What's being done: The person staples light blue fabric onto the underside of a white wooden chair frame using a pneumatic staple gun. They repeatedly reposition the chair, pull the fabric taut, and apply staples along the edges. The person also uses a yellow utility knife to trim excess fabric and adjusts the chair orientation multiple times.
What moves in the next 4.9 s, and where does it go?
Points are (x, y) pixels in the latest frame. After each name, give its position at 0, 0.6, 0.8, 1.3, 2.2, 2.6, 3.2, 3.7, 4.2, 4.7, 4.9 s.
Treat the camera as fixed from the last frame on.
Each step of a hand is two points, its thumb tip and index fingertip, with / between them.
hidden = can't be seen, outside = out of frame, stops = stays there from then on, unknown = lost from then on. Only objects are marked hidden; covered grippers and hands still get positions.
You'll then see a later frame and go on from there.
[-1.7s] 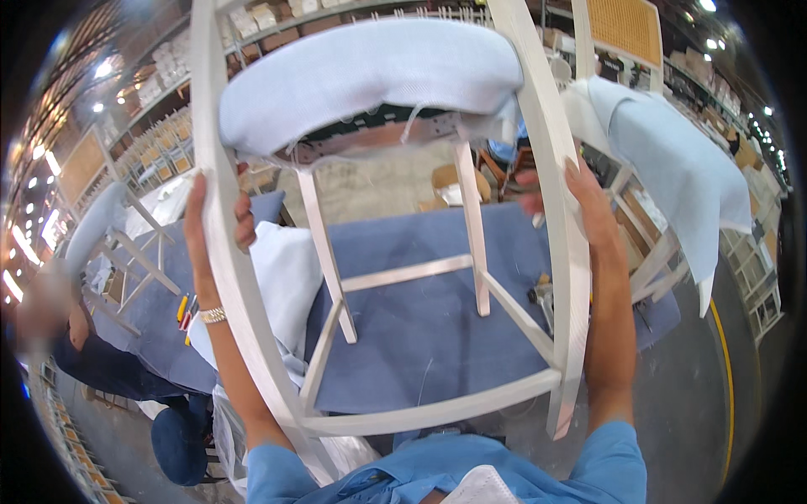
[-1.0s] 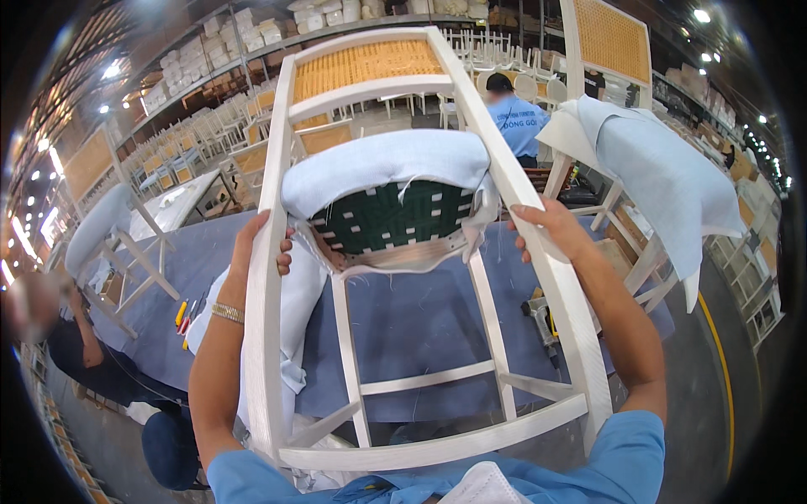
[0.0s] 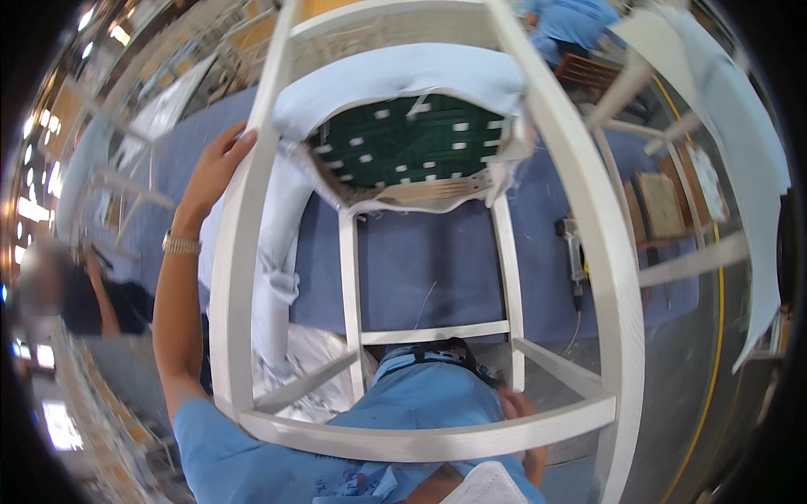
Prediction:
white wooden chair with light blue seat and green webbing: (403, 149) (409, 142) (397, 135) (419, 143) (421, 144) (420, 138) (456, 152) outside (301, 353) (360, 271) (378, 255)
yellow utility knife: (585, 261) (585, 261) (585, 261) (585, 261) (585, 261) (591, 248) (617, 247) stops
left hand: (251, 135)/(248, 125) (385, 57)/(375, 5) (495, 51)/(478, 19) (512, 113)/(503, 50) (493, 95)/(486, 41) (498, 98)/(493, 43) (548, 123)/(546, 70) outside outside outside outside
right hand: (502, 403)/(503, 392) (516, 96)/(477, 114) (501, 94)/(463, 116) (499, 103)/(474, 115) (529, 369)/(536, 360) (590, 262)/(600, 260) (525, 339)/(533, 333) (550, 352)/(550, 344) (462, 383)/(468, 311) (432, 320)/(459, 277) (435, 308)/(458, 268)

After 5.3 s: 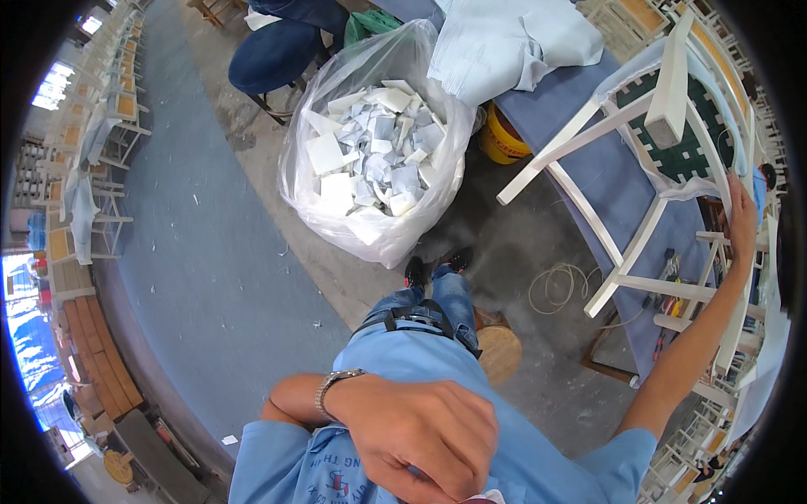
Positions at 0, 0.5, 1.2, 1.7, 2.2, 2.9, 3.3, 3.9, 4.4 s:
white wooden chair with light blue seat and green webbing: (675, 132) (692, 154) (682, 131) (682, 131) (682, 131) (682, 131) (682, 131) (678, 125) (671, 120)
silver pneumatic staple gun: (664, 271) (664, 271) (664, 271) (664, 271) (664, 271) (664, 271) (664, 271) (667, 266) (634, 291)
left hand: outside/(449, 498) (494, 451)/(491, 450) (561, 485)/(552, 482) outside outside outside (685, 371)/(699, 351) (708, 224)/(719, 183) (623, 49)/(609, 50)
right hand: (733, 178)/(726, 175) (733, 188)/(729, 180) (667, 249)/(683, 240) (447, 422)/(444, 419) (447, 396)/(445, 393) (491, 276)/(491, 272) (592, 297)/(592, 290) (648, 270)/(659, 271) (661, 276)/(671, 277)

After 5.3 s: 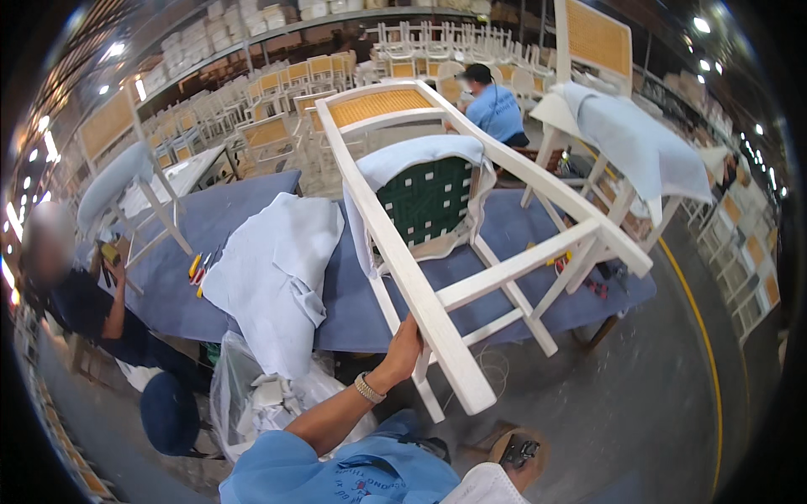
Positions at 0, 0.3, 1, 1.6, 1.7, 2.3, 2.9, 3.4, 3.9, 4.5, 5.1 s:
white wooden chair with light blue seat and green webbing: (422, 204) (427, 202) (418, 225) (411, 220) (417, 214) (424, 211) (458, 192) (445, 190) (439, 196) stops
silver pneumatic staple gun: (518, 451) (527, 449) (493, 193) (495, 171) (500, 174) (528, 314) (512, 264) (510, 251) (506, 188) (496, 168) (487, 171)
left hand: (421, 320)/(433, 319) (395, 308)/(399, 304) (481, 147)/(474, 149) (475, 159)/(467, 147) (477, 159)/(467, 142) (489, 180)/(475, 166) (516, 298)/(484, 289) (466, 145)/(448, 124) (472, 161)/(461, 139) (466, 163)/(459, 140) (459, 173)/(475, 142)
right hand: (507, 464)/(523, 449) (519, 452)/(534, 443) (494, 224)/(501, 217) (484, 178)/(486, 183) (486, 183)/(490, 188) (516, 333)/(525, 322) (494, 282)/(496, 276) (496, 277)/(498, 270) (486, 205)/(489, 199) (477, 185)/(484, 181) (473, 189)/(475, 185)

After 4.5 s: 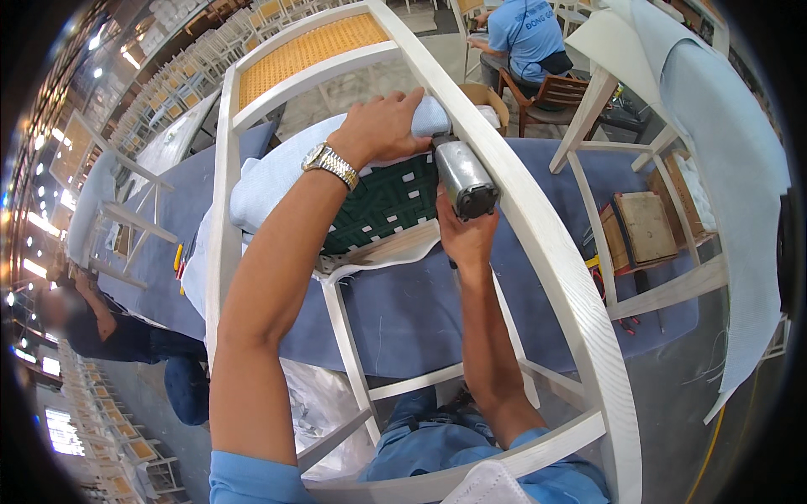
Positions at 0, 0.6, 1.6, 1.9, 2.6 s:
white wooden chair with light blue seat and green webbing: (378, 202) (366, 210) (355, 208) (359, 206) (343, 211)
silver pneumatic staple gun: (463, 178) (446, 178) (437, 188) (434, 184) (448, 177)
left hand: (426, 141)/(417, 95) (411, 162)/(440, 103) (400, 147)/(403, 91) (396, 147)/(405, 89) (384, 105)/(373, 89)
right hand: (438, 191)/(453, 182) (431, 196)/(437, 188) (411, 206)/(421, 194) (409, 208)/(423, 189) (419, 196)/(425, 191)

